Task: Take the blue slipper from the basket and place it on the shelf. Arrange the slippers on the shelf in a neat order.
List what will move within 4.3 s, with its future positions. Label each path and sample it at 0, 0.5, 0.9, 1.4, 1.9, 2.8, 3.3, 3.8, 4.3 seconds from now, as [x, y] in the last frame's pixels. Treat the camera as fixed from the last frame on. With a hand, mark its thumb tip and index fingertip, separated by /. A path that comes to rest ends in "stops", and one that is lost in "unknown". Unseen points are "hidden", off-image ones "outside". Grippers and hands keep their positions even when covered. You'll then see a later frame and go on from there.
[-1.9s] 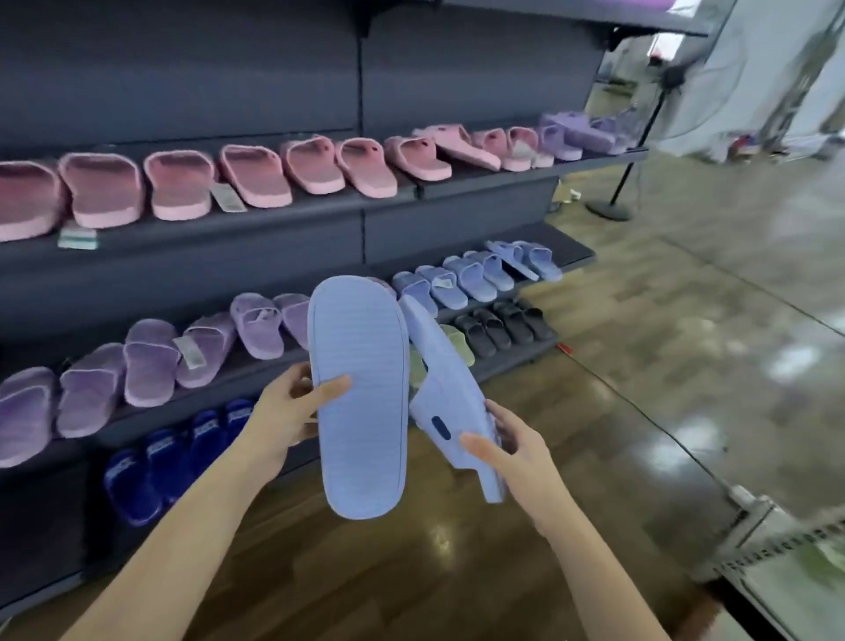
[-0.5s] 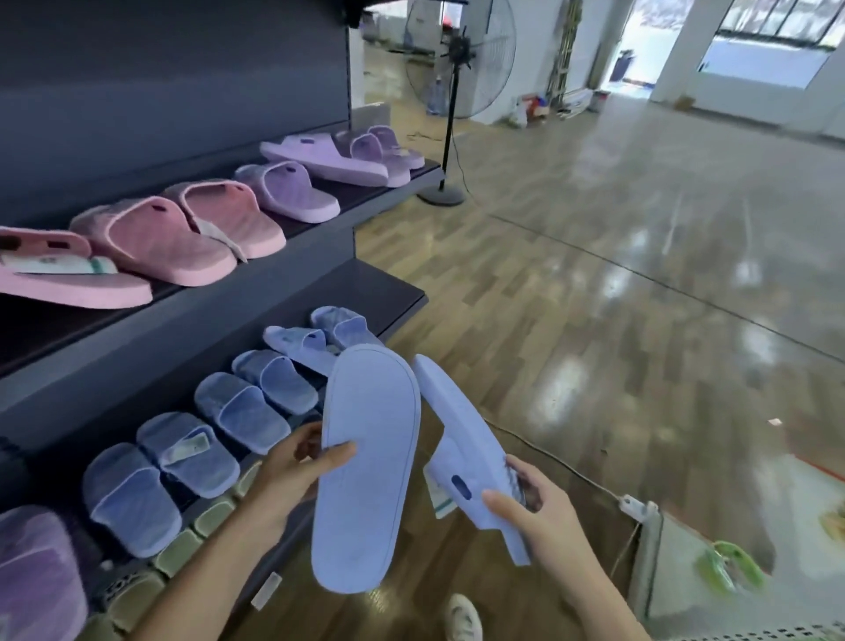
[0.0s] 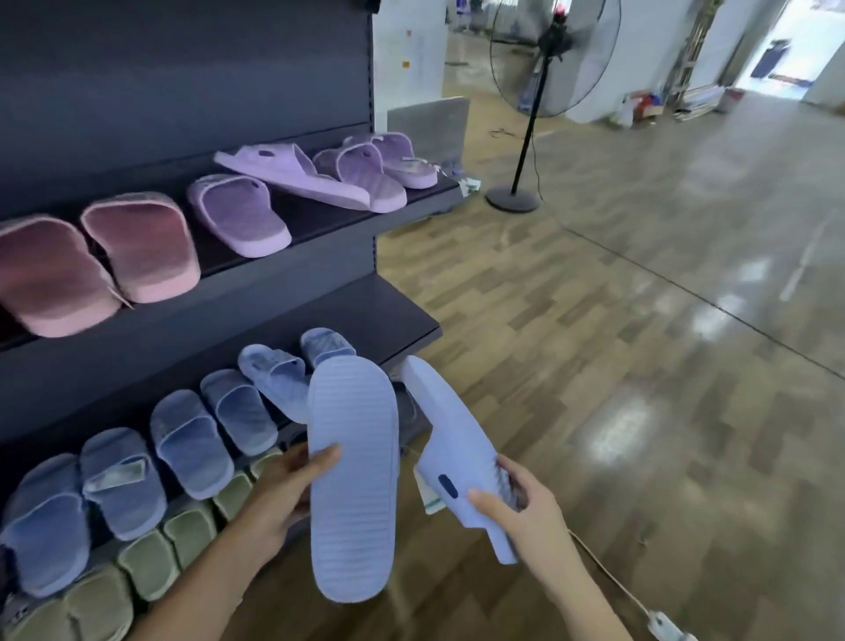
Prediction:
light blue slipper: [353, 476] [400, 378] [400, 333] [391, 324] [361, 322] stops
light blue slipper: [458, 456] [466, 349] [448, 308] [421, 303] [396, 312] stops
left hand: [349, 459]/[349, 439] [396, 358]/[388, 365] [383, 322]/[385, 328] [376, 315]/[378, 322] [364, 320]/[343, 319] [407, 255]/[385, 253] [459, 203]/[420, 190] [427, 170]/[410, 147] [395, 178]/[368, 168]
right hand: [473, 501]/[485, 449] [478, 353]/[485, 354] [452, 310]/[466, 307] [420, 310]/[434, 303] [407, 326]/[402, 313] [453, 262]/[438, 249] [492, 209]/[470, 187] [453, 174]/[439, 151] [409, 169]/[387, 163]

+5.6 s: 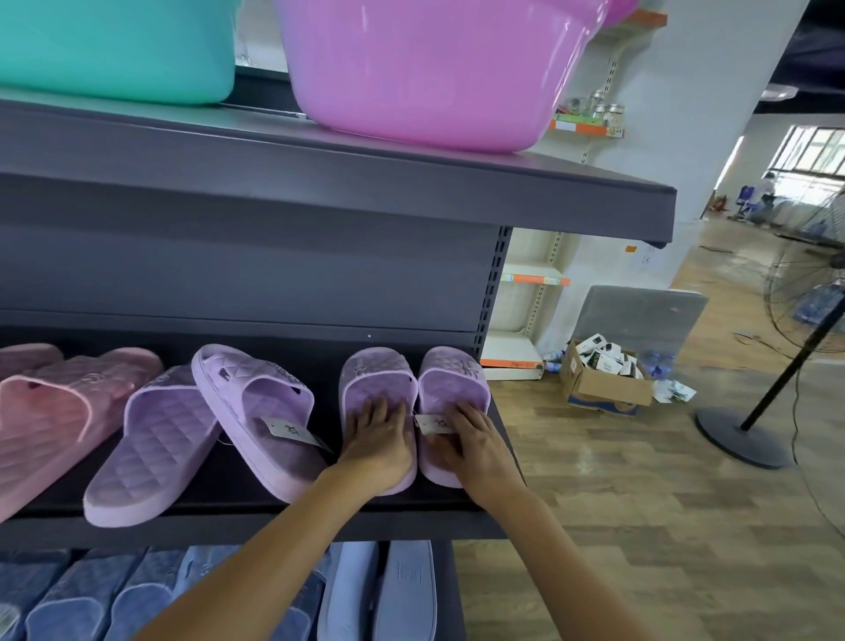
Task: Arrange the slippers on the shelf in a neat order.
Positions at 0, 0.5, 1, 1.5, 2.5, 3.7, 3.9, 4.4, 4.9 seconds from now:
purple quilted slipper with tag: [453, 410] [447, 390] [447, 387] [446, 394] stops
purple quilted slipper: [379, 412] [377, 391] stops
purple quilted slipper with tag: [260, 420] [260, 420] [260, 420] [260, 420] [268, 427] [271, 428] [277, 412] [290, 396] [298, 389]
purple quilted slipper: [156, 447] [156, 447] [156, 447] [156, 447] [175, 438] [204, 433] [205, 419] [219, 399] [230, 390]
left hand: [405, 419]/[401, 390] [404, 391]/[399, 366] [395, 422]/[394, 391] [269, 444]/[276, 400] [179, 419]/[205, 369] [205, 445]/[199, 389] [208, 414]/[204, 387] [220, 395]/[219, 370] [226, 389]/[226, 350]
right hand: [423, 433]/[438, 400] [418, 410]/[436, 393] [427, 428]/[428, 388] [365, 453]/[371, 411] [223, 402]/[273, 371] [231, 440]/[296, 362] [244, 421]/[301, 350] [279, 395]/[307, 339] [284, 392]/[309, 338]

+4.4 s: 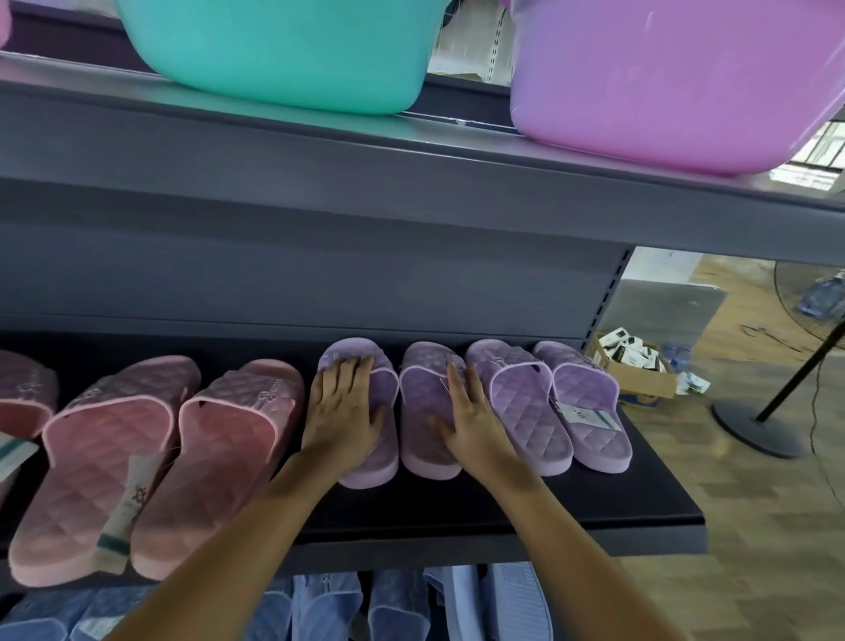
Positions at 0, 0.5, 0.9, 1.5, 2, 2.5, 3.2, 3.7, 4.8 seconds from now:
pink quilted slipper: [222, 463] [222, 463] [222, 463] [222, 463] [222, 463] [222, 461] [227, 457] [232, 459] [263, 404]
pink quilted slipper with tag: [103, 469] [103, 469] [103, 469] [103, 469] [103, 469] [105, 456] [112, 451] [128, 457] [160, 404]
left hand: [380, 412]/[360, 384] [378, 405]/[363, 362] [375, 410]/[376, 360] [381, 464]/[373, 430] [257, 474]/[257, 411] [96, 494]/[137, 431] [143, 476]/[171, 430] [83, 489]/[99, 466] [163, 416]/[203, 372]
right hand: [434, 410]/[457, 353] [433, 407]/[451, 351] [469, 414]/[468, 393] [418, 443]/[418, 423] [368, 468]/[371, 436] [224, 472]/[240, 431] [200, 500]/[210, 457] [193, 493]/[212, 443] [230, 427]/[254, 394]

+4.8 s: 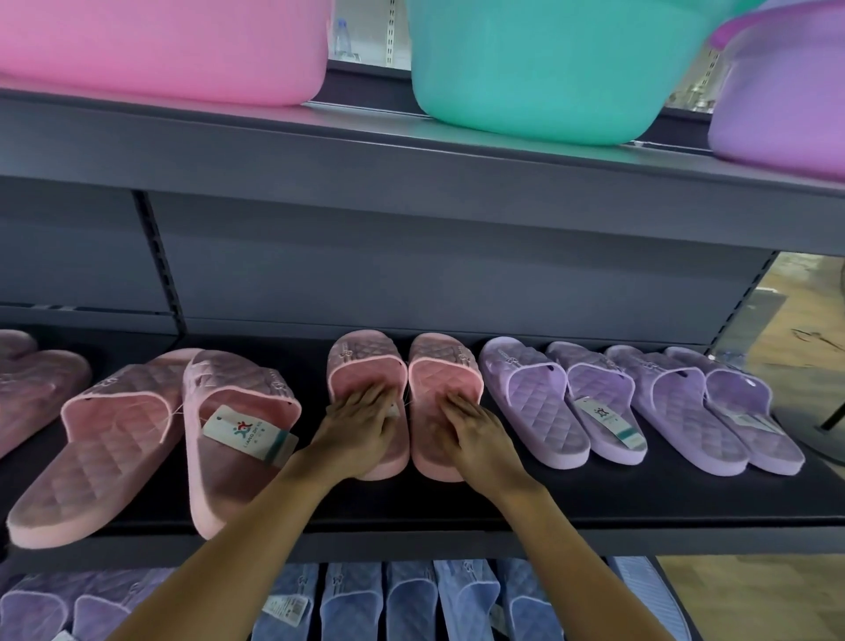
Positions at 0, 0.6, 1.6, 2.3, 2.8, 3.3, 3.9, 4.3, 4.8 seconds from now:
pink quilted slipper with tag: [238, 436] [238, 436] [238, 436] [237, 436] [264, 437] [228, 440] [264, 409] [260, 397] [256, 397]
pink quilted slipper: [106, 447] [106, 447] [94, 435] [116, 437] [84, 442] [116, 435] [159, 400] [173, 389] [173, 388]
left hand: [396, 413]/[396, 374] [391, 411]/[399, 375] [156, 479]/[173, 435] [90, 492]/[163, 424] [58, 498]/[120, 414] [65, 490]/[161, 414] [133, 436]/[199, 377] [152, 419]/[214, 370] [172, 434]/[208, 394]
right hand: [437, 423]/[438, 394] [434, 422]/[438, 407] [276, 464]/[280, 414] [194, 477]/[231, 427] [198, 475]/[249, 430] [133, 485]/[217, 418] [205, 435]/[240, 385] [187, 413]/[250, 372] [182, 433]/[245, 378]

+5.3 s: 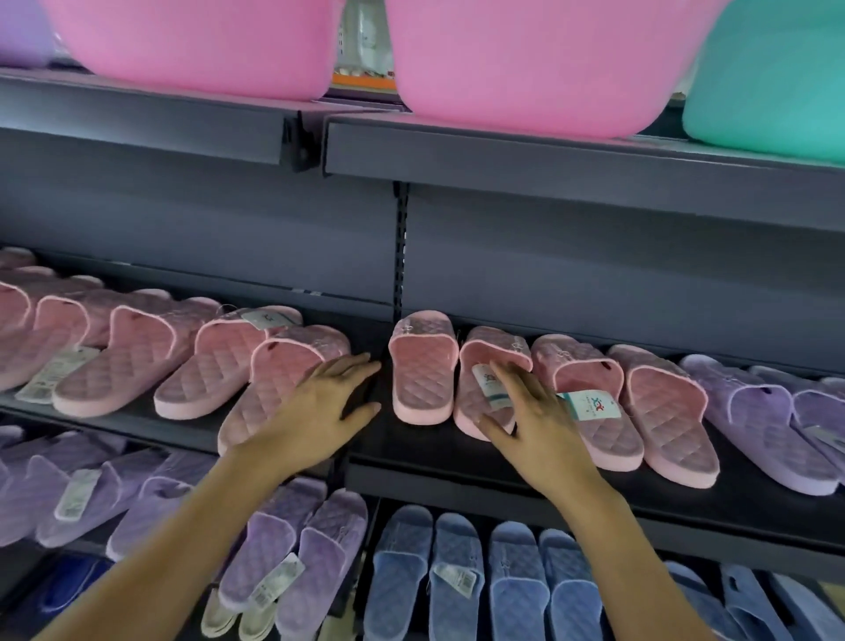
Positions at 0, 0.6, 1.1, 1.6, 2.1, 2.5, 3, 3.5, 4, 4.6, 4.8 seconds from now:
pink quilted slipper: [280, 383] [280, 383] [281, 394] [285, 395] [286, 396] [288, 396] [294, 396] [310, 376] [337, 361] [329, 359] [325, 356]
pink quilted slipper with tag: [222, 361] [230, 344] [236, 362] [246, 361] [262, 376] [241, 367] [234, 361] [268, 362] [286, 352] [278, 348] [264, 345]
left hand: [378, 404]/[382, 356] [232, 369]/[251, 339] [188, 381]/[239, 348] [206, 370]/[253, 363] [273, 336]/[289, 308] [217, 329]/[246, 324] [185, 383]/[251, 339] [250, 364]/[268, 333] [260, 355]/[284, 343] [251, 360]/[271, 331] [199, 357]/[237, 335]
right hand: [471, 413]/[491, 367] [323, 380]/[342, 324] [252, 384]/[290, 361] [250, 356]/[282, 343] [258, 371]/[282, 349] [256, 377]/[294, 354] [215, 400]/[287, 379] [229, 378]/[314, 347] [269, 356]/[327, 335] [266, 369]/[310, 351] [256, 383]/[290, 369]

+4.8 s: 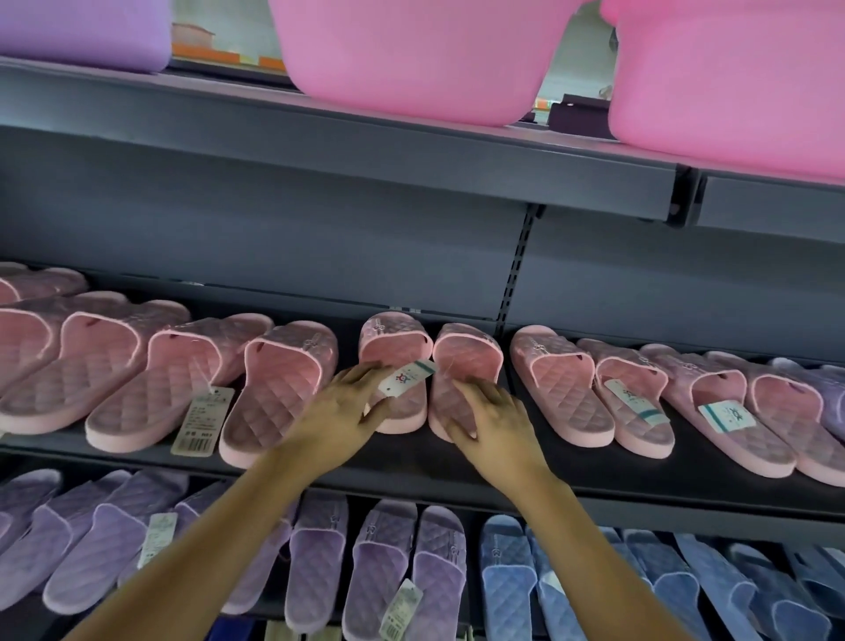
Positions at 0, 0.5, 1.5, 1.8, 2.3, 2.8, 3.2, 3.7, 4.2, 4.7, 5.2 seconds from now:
pink quilted slipper: [280, 391] [280, 391] [256, 389] [261, 390] [271, 389] [277, 391] [280, 389] [301, 370] [300, 359] [292, 359] [293, 361]
pink quilted slipper with tag: [172, 382] [172, 382] [179, 373] [170, 373] [197, 381] [189, 379] [196, 376] [233, 361] [246, 354] [225, 351] [229, 353]
left hand: [394, 397]/[396, 367] [234, 408]/[242, 389] [196, 456]/[225, 392] [172, 418]/[193, 432] [94, 425]/[161, 384] [138, 410]/[201, 368] [144, 396]/[205, 350] [202, 373]/[242, 342] [222, 362]/[250, 345] [191, 377]/[225, 346] [10, 406]/[58, 370]
right hand: [444, 420]/[452, 399] [327, 422]/[337, 381] [200, 437]/[251, 413] [215, 442]/[253, 408] [226, 436]/[247, 396] [230, 424]/[260, 386] [209, 412]/[277, 382] [237, 384]/[292, 369] [232, 368]/[290, 347] [226, 388]/[272, 366] [136, 432]/[180, 389]

